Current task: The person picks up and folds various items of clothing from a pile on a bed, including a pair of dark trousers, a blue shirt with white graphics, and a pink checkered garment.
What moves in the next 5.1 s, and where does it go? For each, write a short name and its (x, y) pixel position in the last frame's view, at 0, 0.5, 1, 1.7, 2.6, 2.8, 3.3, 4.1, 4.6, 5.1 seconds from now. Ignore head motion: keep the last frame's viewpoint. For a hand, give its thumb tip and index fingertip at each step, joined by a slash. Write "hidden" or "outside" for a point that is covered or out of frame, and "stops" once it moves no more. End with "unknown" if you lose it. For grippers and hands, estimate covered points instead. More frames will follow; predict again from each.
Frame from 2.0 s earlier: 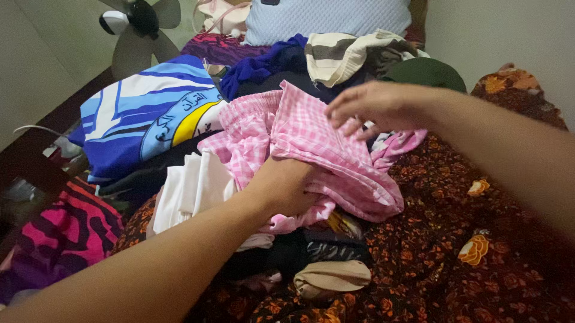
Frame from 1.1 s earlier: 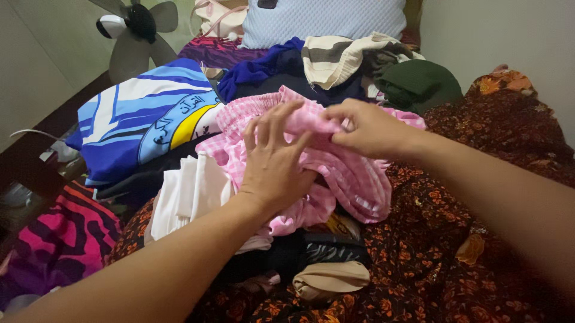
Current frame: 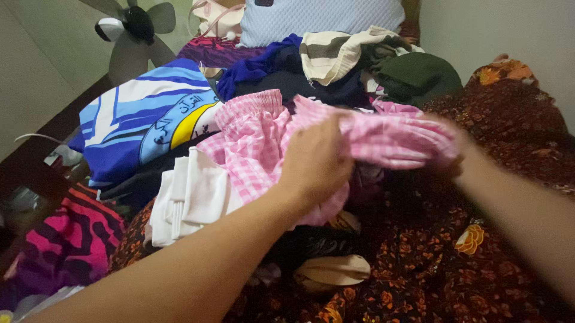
pink checkered pants: (346, 144) (393, 138) (362, 169) (360, 166) (355, 163) (350, 156) (339, 149) (321, 127) (372, 87) (344, 147)
left hand: (346, 147)/(345, 119) (447, 218)/(431, 175) (310, 113)/(276, 89) (289, 138)/(290, 138) (311, 102)/(296, 109) (304, 77)/(308, 106) (316, 63)/(310, 75) (256, 5)/(248, 28) (229, 39)/(259, 41) (252, 128)/(250, 138)
right hand: (407, 108)/(394, 113) (504, 104)/(504, 112) (382, 150)/(401, 151) (409, 146)/(407, 148) (349, 97)/(339, 102) (342, 101)/(329, 100) (368, 63)/(340, 76) (352, 149)/(331, 145) (409, 164)/(404, 159) (414, 190)/(412, 186)

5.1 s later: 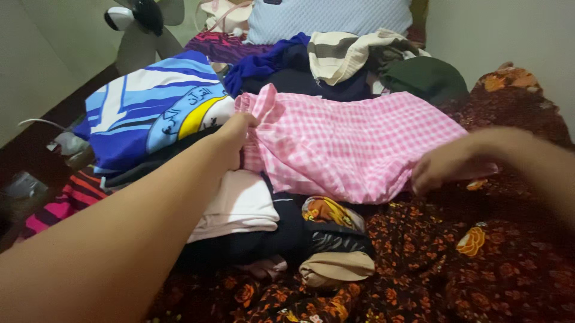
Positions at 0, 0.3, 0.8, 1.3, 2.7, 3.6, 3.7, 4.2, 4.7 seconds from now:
pink checkered pants: (350, 144) (344, 144) (367, 134) (334, 145) (338, 161) (342, 163) (342, 164) (352, 162) (341, 156)
left hand: (259, 120)/(256, 130) (261, 116)/(271, 125) (265, 106)/(282, 121) (272, 115)/(284, 118) (260, 119)/(273, 132) (265, 112)/(282, 126) (267, 112)/(284, 126) (246, 83)/(285, 106) (238, 85)/(270, 97)
right hand: (419, 189)/(416, 186) (367, 173)/(372, 148) (270, 169)/(280, 118) (314, 113)/(312, 117) (263, 158)/(275, 165) (290, 99)/(295, 116) (287, 96)/(295, 114) (282, 134)/(278, 118) (296, 113)/(284, 119)

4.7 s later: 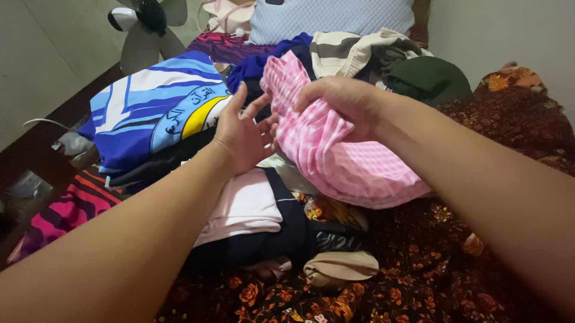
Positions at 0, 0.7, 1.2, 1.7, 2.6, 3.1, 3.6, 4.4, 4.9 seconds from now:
pink checkered pants: (346, 153) (391, 150) (398, 154) (398, 153) (398, 131) (386, 108) (379, 130) (363, 130) (379, 123)
left hand: (242, 83)/(274, 95) (253, 90)/(280, 104) (260, 92)/(284, 107) (263, 93)/(287, 112) (271, 97)/(287, 114) (254, 84)/(282, 108) (271, 67)/(315, 84) (340, 70)/(355, 88) (335, 47)/(370, 61)
right hand: (300, 110)/(288, 116) (417, 107)/(428, 99) (431, 137)/(434, 145) (425, 138)/(436, 159) (398, 84)/(395, 95) (368, 50)/(356, 47) (435, 92)/(412, 77) (413, 103)/(420, 101) (393, 129)/(372, 140)

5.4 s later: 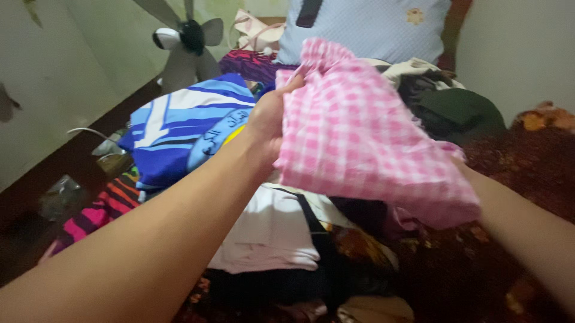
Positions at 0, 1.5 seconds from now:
pink checkered pants: (364, 135) (206, 135)
left hand: (304, 72)/(344, 84) (217, 109)/(208, 88)
right hand: (403, 157)/(379, 162) (208, 90)/(206, 78)

